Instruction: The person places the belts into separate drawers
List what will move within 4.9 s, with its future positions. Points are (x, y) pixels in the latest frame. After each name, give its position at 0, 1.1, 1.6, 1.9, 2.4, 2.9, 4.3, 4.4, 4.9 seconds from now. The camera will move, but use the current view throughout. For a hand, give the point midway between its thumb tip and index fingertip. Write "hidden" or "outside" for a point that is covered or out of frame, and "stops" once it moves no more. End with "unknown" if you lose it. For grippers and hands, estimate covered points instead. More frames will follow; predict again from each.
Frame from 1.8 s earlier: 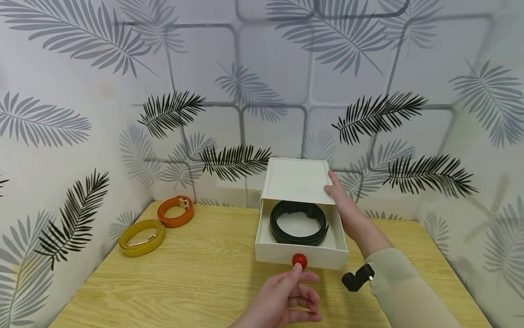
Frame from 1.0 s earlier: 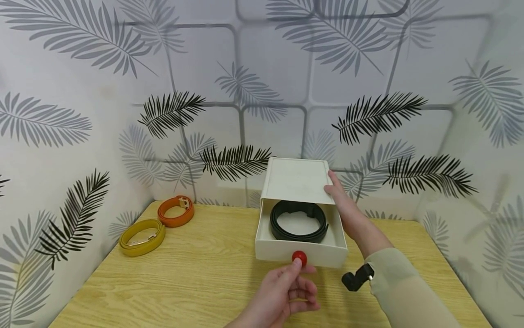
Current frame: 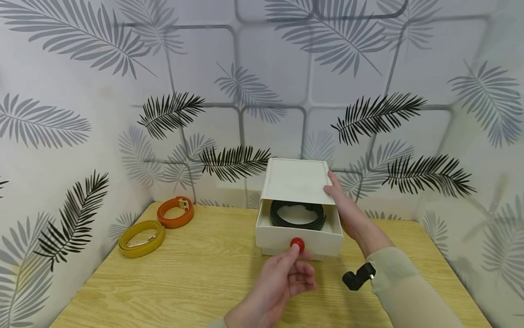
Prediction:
white upper drawer with red knob: (298, 235) (298, 221) (298, 216) (298, 214) stops
left hand: (304, 243) (303, 226) (304, 220) (303, 218) (303, 215) (303, 213) (304, 217) (303, 220) (297, 233)

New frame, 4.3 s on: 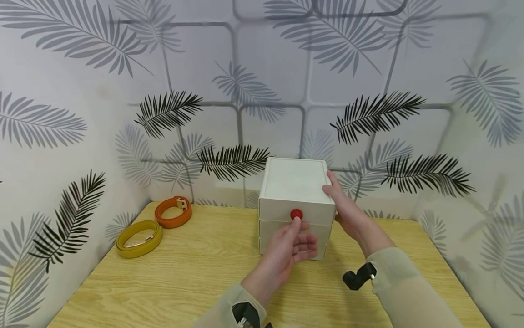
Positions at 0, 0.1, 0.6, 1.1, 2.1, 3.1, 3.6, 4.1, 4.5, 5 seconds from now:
white lower drawer with red knob: (310, 231) (310, 231) (310, 231) (310, 231) (296, 231) (295, 233) (295, 234) (295, 237) (294, 240) (295, 243)
left hand: (303, 217) (302, 220) (296, 233) (296, 232) (298, 230) (299, 233) (298, 235) (298, 239) (298, 243) (298, 247)

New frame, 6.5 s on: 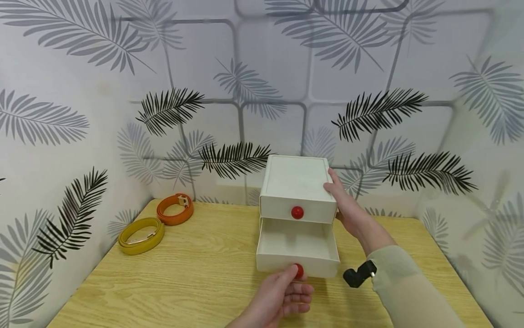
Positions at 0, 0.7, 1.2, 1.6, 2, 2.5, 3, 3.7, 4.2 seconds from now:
left hand: (300, 264) (300, 271) (301, 275) (301, 278) (301, 278) (300, 280) (295, 281) (277, 277) (261, 278)

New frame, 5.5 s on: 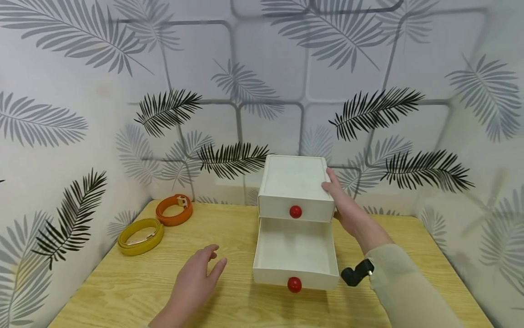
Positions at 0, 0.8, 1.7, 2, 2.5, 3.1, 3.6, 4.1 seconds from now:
left hand: (228, 247) (213, 230) (201, 219) (199, 216) (195, 211) (192, 210) (191, 212) (191, 216)

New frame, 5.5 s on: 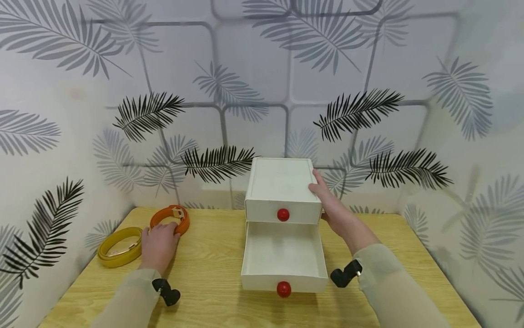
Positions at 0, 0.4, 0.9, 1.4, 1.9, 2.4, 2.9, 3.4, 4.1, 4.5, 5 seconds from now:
coiled orange belt: (169, 220) (170, 221) (172, 222) (177, 221) (188, 217) (197, 214) (203, 212) (206, 208) (227, 212) (244, 220) (266, 232)
left hand: (187, 225) (187, 227) (188, 229) (192, 227) (201, 224) (208, 223) (213, 224) (215, 223) (232, 230) (248, 238) (266, 251)

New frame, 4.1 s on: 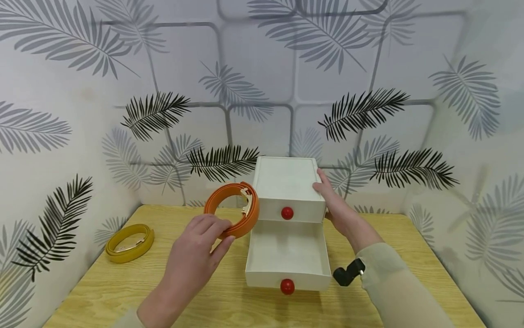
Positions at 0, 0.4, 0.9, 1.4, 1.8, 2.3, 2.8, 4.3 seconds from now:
coiled orange belt: (232, 210) (249, 218) (270, 230) (279, 241) (283, 249) (283, 248) (283, 245) (289, 242)
left hand: (237, 228) (252, 236) (270, 249) (277, 258) (281, 263) (282, 259) (282, 253) (286, 250)

